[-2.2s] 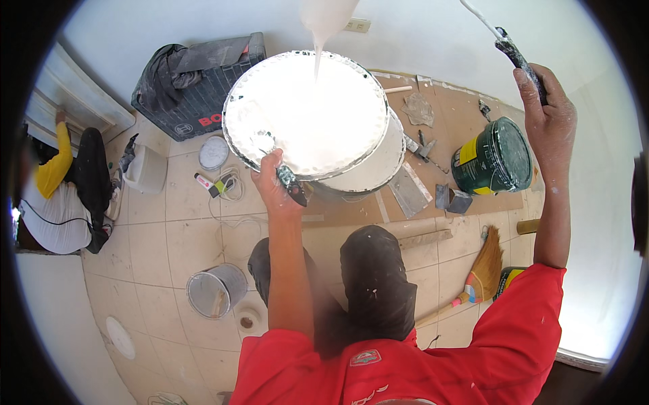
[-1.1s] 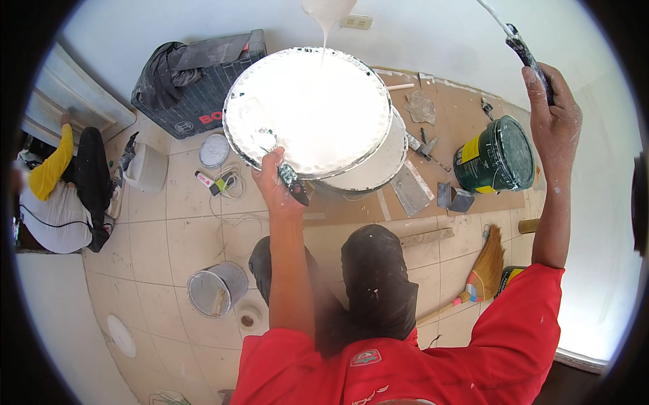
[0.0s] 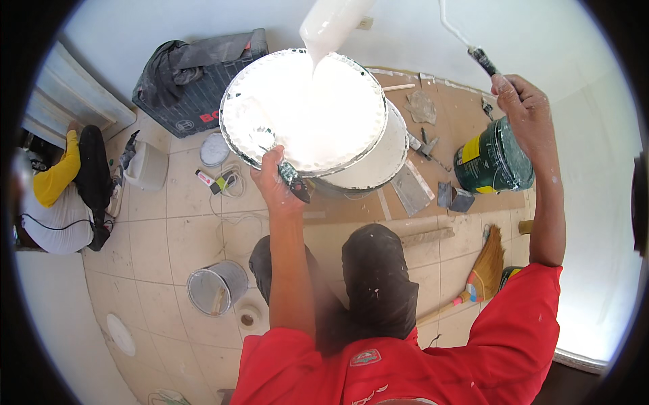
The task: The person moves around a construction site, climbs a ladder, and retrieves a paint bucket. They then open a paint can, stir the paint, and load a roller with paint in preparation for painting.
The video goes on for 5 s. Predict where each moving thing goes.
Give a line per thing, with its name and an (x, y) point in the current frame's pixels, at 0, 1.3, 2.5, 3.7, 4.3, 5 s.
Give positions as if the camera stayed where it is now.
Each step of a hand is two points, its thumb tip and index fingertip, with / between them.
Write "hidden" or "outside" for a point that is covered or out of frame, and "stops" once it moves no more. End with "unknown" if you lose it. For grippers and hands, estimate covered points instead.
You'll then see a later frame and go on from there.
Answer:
paint-covered bucket lid with brush: (303, 112) (291, 113) (283, 118) (258, 126) (307, 107) outside
paint roller: (446, 22) (392, 13) (409, 44) (383, 143) (418, 138) (418, 138)
left hand: (278, 147)/(270, 131) (273, 150)/(269, 138) (265, 157)/(255, 143) (227, 168)/(230, 155) (263, 160)/(265, 151) (251, 48)/(204, 2)
right hand: (494, 75)/(496, 95) (468, 90)/(475, 86) (475, 120)/(473, 145) (412, 143)/(431, 151) (452, 124)/(447, 112) (443, 299)/(441, 297)

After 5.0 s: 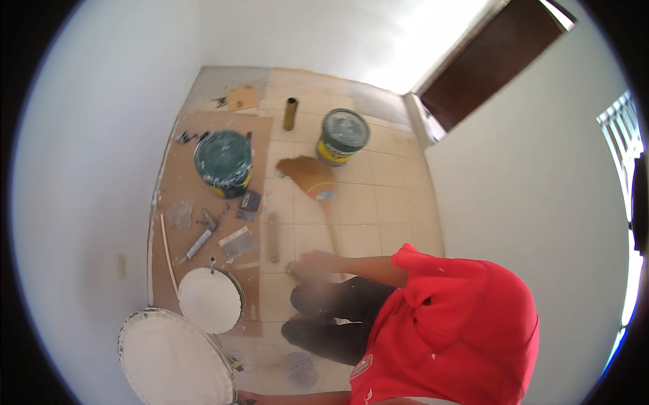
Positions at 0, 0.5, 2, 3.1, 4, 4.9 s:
paint-covered bucket lid with brush: (174, 362) (212, 192) (365, 2) outside outside outside
left hand: (214, 368)/(205, 384) (257, 309)/(213, 324) (405, 13)/(390, 12) outside outside outside
right hand: (306, 266)/(306, 265) (445, 278)/(446, 283) (441, 108)/(443, 108) (333, 37)/(336, 39) (299, 16)/(303, 18) (280, 33)/(281, 35)

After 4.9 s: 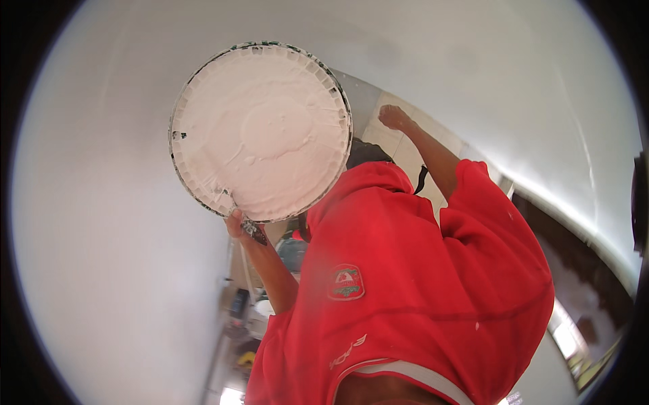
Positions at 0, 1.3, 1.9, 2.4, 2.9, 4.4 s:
paint-covered bucket lid with brush: (261, 132) (234, 126) (231, 131) (230, 103) (237, 88) (245, 101)
stained brown cardboard piece: hidden (344, 128) (348, 119) (363, 96) (391, 73) (306, 68)
black strap: (348, 127) (348, 127) (348, 127) (348, 127) (348, 127) (394, 107)
left hand: (232, 214)/(232, 184) (200, 192)/(187, 189) (192, 198)/(181, 196) (201, 170)/(192, 167) (227, 142)/(208, 145) (217, 161)/(205, 155)
right hand: (382, 118)/(385, 118) (359, 122)/(363, 113) (372, 100)/(372, 98) (389, 106)/(387, 107) (409, 85)/(410, 81) (420, 104)/(423, 102)

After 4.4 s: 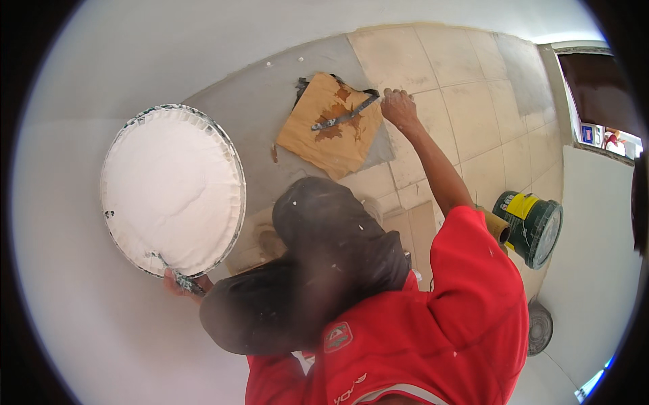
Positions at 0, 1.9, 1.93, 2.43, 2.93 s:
paint-covered bucket lid with brush: (172, 191) (207, 215) (207, 213) (201, 206) (206, 209)
stained brown cardboard piece: (329, 126) (329, 126) (329, 126) (205, 113) (198, 116)
black strap: (353, 109) (451, 98) stops
left hand: (177, 280)/(162, 276) (197, 289)/(198, 270) (196, 289)/(197, 268) (190, 281)/(191, 259) (199, 284)/(194, 262)
right hand: (387, 102)/(389, 98) (274, 117)/(281, 90) (278, 126)/(285, 98) (248, 136)/(247, 111) (240, 131)/(238, 118)

